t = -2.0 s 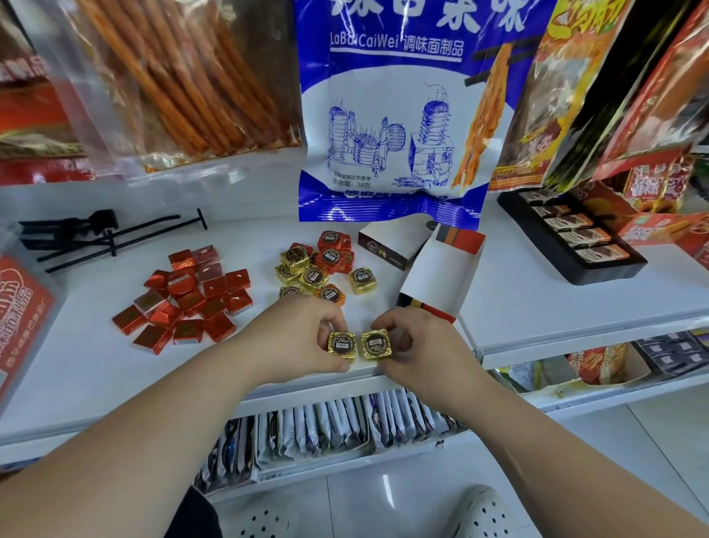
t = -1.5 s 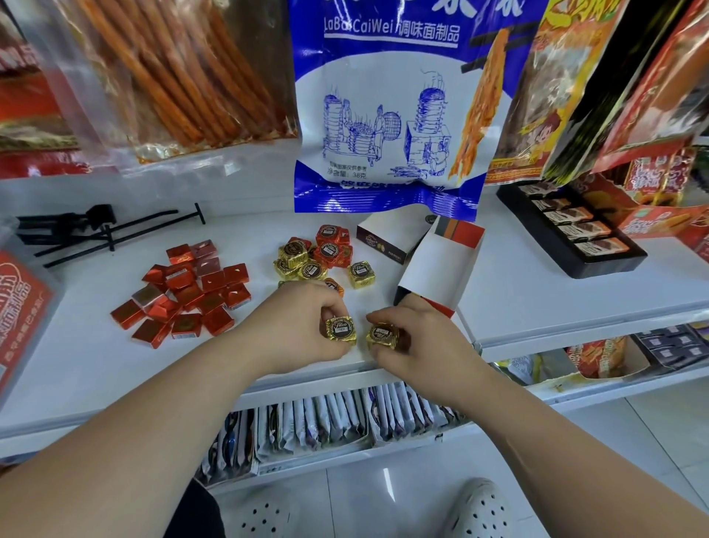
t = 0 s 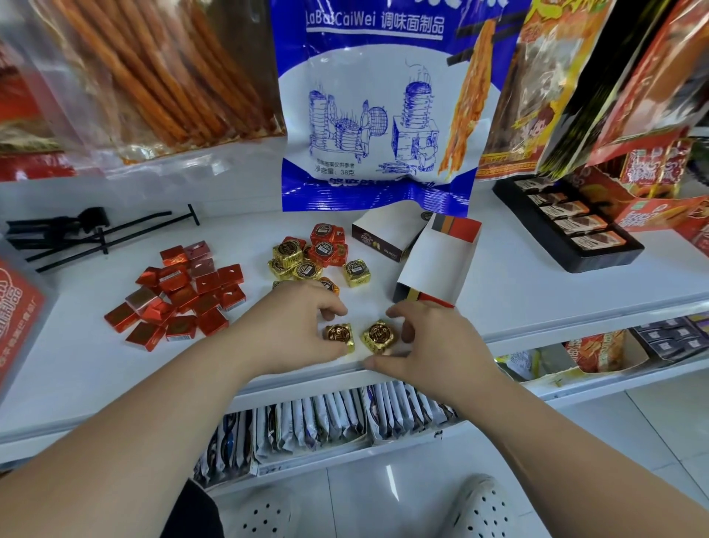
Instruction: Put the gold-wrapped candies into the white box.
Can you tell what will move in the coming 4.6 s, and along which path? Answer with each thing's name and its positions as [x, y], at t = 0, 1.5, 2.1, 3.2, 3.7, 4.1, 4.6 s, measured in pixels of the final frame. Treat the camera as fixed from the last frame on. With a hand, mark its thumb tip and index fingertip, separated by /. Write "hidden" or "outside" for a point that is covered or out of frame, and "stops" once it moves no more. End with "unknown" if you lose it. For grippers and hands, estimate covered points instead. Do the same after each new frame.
white cardboard box with red ends: [438, 262] [438, 262] [438, 262] [431, 279] [431, 268] [440, 269] [440, 269]
gold-wrapped candy: [339, 336] [427, 271] [433, 307] [423, 314] [444, 301] stops
gold-wrapped candy: [379, 336] [460, 284] [460, 303] [452, 317] [462, 298] stops
left hand: [350, 345]/[352, 310] [427, 286]/[424, 266] [438, 328]/[426, 303] [426, 335]/[426, 309] [376, 278]/[372, 278] [267, 311]/[275, 268] [298, 310]/[290, 289]
right hand: [363, 359]/[381, 317] [442, 298]/[450, 277] [451, 311]/[450, 301] [440, 333]/[431, 302] [413, 295]/[435, 240] [347, 309]/[343, 257] [355, 321]/[353, 275]

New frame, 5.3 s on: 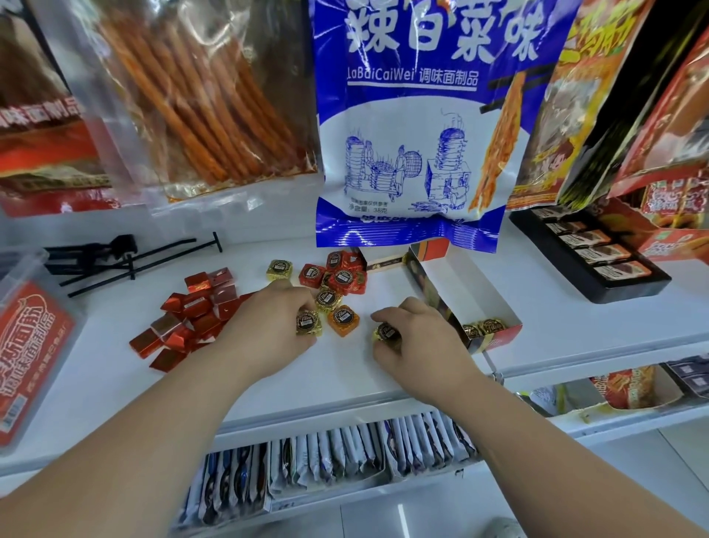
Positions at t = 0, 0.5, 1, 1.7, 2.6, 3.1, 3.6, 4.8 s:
gold-wrapped candy: [307, 322] [322, 344] [324, 359] [324, 365] [423, 302] [451, 310] [445, 323] [461, 326]
gold-wrapped candy: [387, 332] [374, 349] [376, 358] [380, 358] [488, 307] [496, 316] [478, 313] [486, 330]
left hand: [317, 337]/[314, 310] [326, 345]/[336, 332] [325, 337]/[344, 333] [340, 387]/[332, 350] [432, 314]/[425, 288] [463, 326]/[461, 298] [449, 322]/[450, 299] [301, 290]/[312, 269]
right hand: [376, 340]/[372, 311] [380, 365]/[369, 335] [371, 377]/[365, 331] [378, 374]/[372, 348] [486, 318]/[487, 295] [493, 328]/[498, 298] [475, 319]/[476, 291] [344, 354]/[349, 311]

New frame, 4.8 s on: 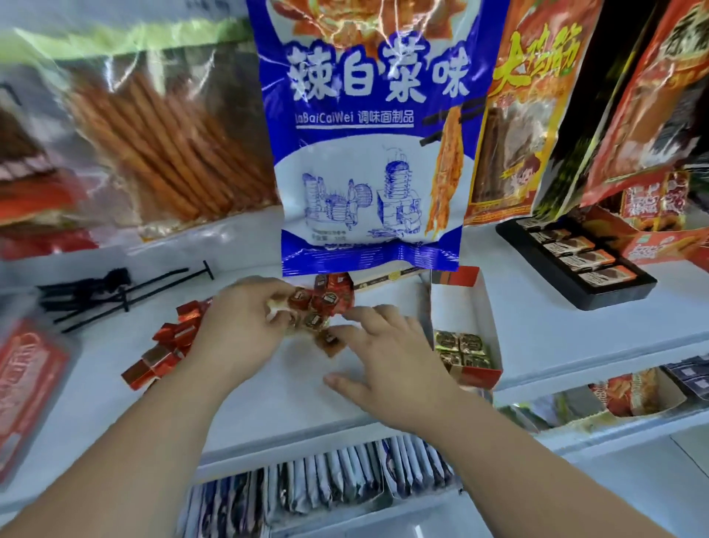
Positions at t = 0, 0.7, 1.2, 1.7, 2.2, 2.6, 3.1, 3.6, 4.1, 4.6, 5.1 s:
gold-wrapped candy: [289, 318] [283, 321] [310, 344] [316, 356] [314, 364] [325, 377] [324, 374] [320, 375] [320, 374] [337, 359] [425, 293]
gold-wrapped candy: [314, 322] [311, 322] [337, 359] [370, 362] [353, 378] [355, 378] [355, 378] [356, 377] [354, 380] [365, 363] [497, 297]
left hand: [285, 314]/[295, 292] [290, 331]/[294, 319] [310, 344]/[328, 331] [316, 339]/[337, 338] [320, 373]/[331, 352] [318, 371]/[340, 343] [312, 374]/[344, 351] [321, 385]/[339, 356] [325, 398]/[339, 338] [339, 376]/[341, 351] [431, 303]/[422, 285]
right hand: [326, 376]/[332, 332] [322, 368]/[310, 330] [336, 371]/[326, 352] [366, 380]/[355, 343] [359, 394]/[353, 362] [331, 393]/[349, 364] [338, 390]/[363, 363] [343, 393]/[351, 356] [357, 394]/[358, 373] [365, 380]/[365, 347] [492, 305]/[499, 293]

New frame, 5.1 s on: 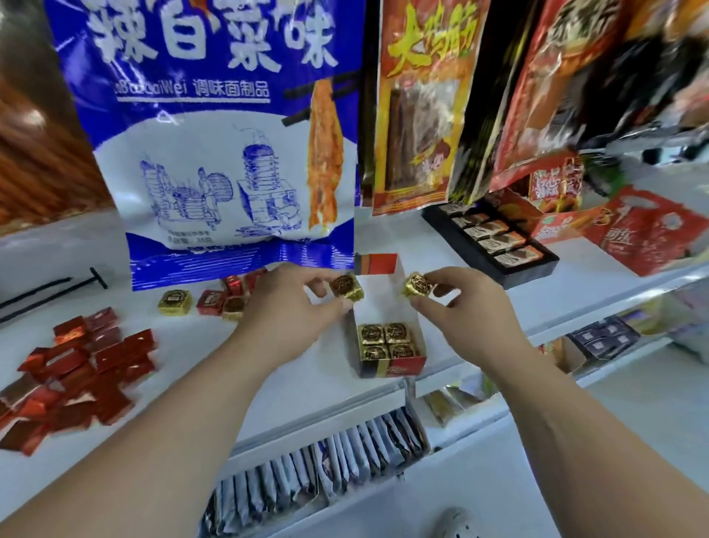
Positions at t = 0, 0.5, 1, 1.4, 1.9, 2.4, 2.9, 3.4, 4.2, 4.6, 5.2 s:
gold-wrapped candy: [347, 287] [366, 315] [373, 317] stops
gold-wrapped candy: [418, 286] [401, 296] [389, 311] [392, 312] stops
gold-wrapped candy: [174, 302] [174, 302] [174, 302] [174, 302] [174, 302] [184, 324] [193, 369] [220, 365] [208, 380] [211, 386] [214, 386]
gold-wrapped candy: [234, 307] [234, 307] [234, 307] [234, 307] [233, 315] [233, 322] [261, 386] [280, 372] [276, 378] [275, 378] [277, 385]
left hand: [352, 298]/[343, 279] [362, 319]/[365, 298] [380, 346]/[356, 283] [334, 323]/[327, 285] [173, 331]/[168, 277] [189, 323]/[184, 318] [197, 384]/[211, 352] [222, 388]/[242, 346] [209, 397]/[218, 369] [218, 411]/[228, 369] [225, 402]/[236, 362]
right hand: [414, 294]/[421, 282] [398, 303]/[402, 280] [392, 309]/[384, 292] [387, 283]/[380, 267] [192, 376]/[213, 321] [223, 359]/[233, 325] [243, 403]/[251, 377] [280, 394]/[259, 354] [260, 410]/[257, 362] [268, 399]/[267, 372] [268, 405]/[264, 371]

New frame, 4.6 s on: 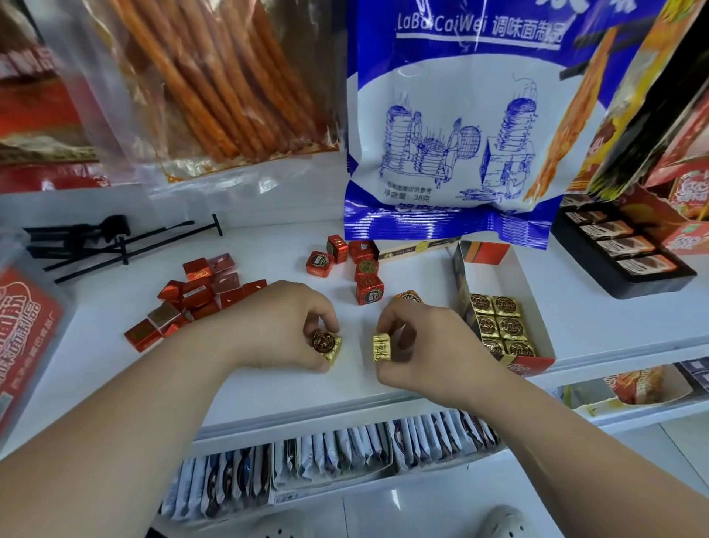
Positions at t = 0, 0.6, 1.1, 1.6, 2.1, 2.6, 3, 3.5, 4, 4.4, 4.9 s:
white cardboard box with red ends: [503, 310] [503, 310] [503, 310] [503, 310] [503, 310] [503, 310] [503, 310] [503, 310] [503, 310] [509, 311] [530, 306]
gold-wrapped candy: [326, 344] [329, 344] [339, 350] [350, 354] [349, 354] [393, 327] [471, 277] [479, 283] [495, 281] stops
gold-wrapped candy: [382, 347] [382, 354] [390, 362] [384, 356] [386, 357] [477, 286] [528, 285] [519, 274] [496, 272] [494, 286] [513, 280]
left hand: [333, 368]/[340, 331] [338, 361]/[349, 326] [336, 365]/[350, 337] [355, 375]/[361, 341] [355, 375]/[359, 342] [399, 343]/[396, 319] [479, 289]/[473, 273] [491, 291]/[480, 271] [501, 294]/[485, 260] [524, 368]/[515, 297] [546, 340]/[506, 282]
right hand: [381, 367]/[382, 341] [379, 372]/[377, 339] [390, 389]/[367, 334] [366, 384]/[377, 327] [381, 380]/[376, 322] [471, 299]/[481, 274] [525, 295]/[533, 275] [520, 280]/[526, 260] [500, 279]/[501, 252] [506, 283]/[497, 262] [534, 284]/[529, 263]

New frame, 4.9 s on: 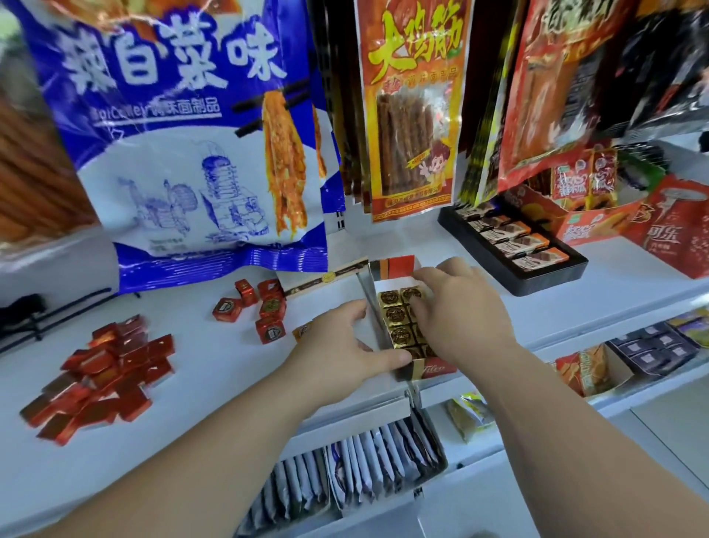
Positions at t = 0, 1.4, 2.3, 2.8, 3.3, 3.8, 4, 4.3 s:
red-wrapped candy with round label: [227, 310] [230, 357] [239, 371] [237, 380] [237, 382] [241, 385] [246, 388] [265, 360]
red-wrapped candy with round label: [270, 329] [280, 356] [282, 372] [279, 373] [281, 378] [282, 380] [285, 381] [343, 320]
left hand: [413, 351]/[384, 299] [237, 369]/[239, 341] [240, 351]/[246, 343] [229, 366]/[245, 352] [236, 404]/[249, 355] [233, 401]/[245, 373] [237, 401]/[248, 378] [266, 373]/[270, 352]
right hand: [416, 296]/[414, 276] [266, 367]/[276, 349] [284, 379]/[269, 349] [267, 390]/[281, 348] [268, 399]/[282, 366] [275, 390]/[277, 367] [279, 391]/[281, 371] [339, 337]/[339, 305]

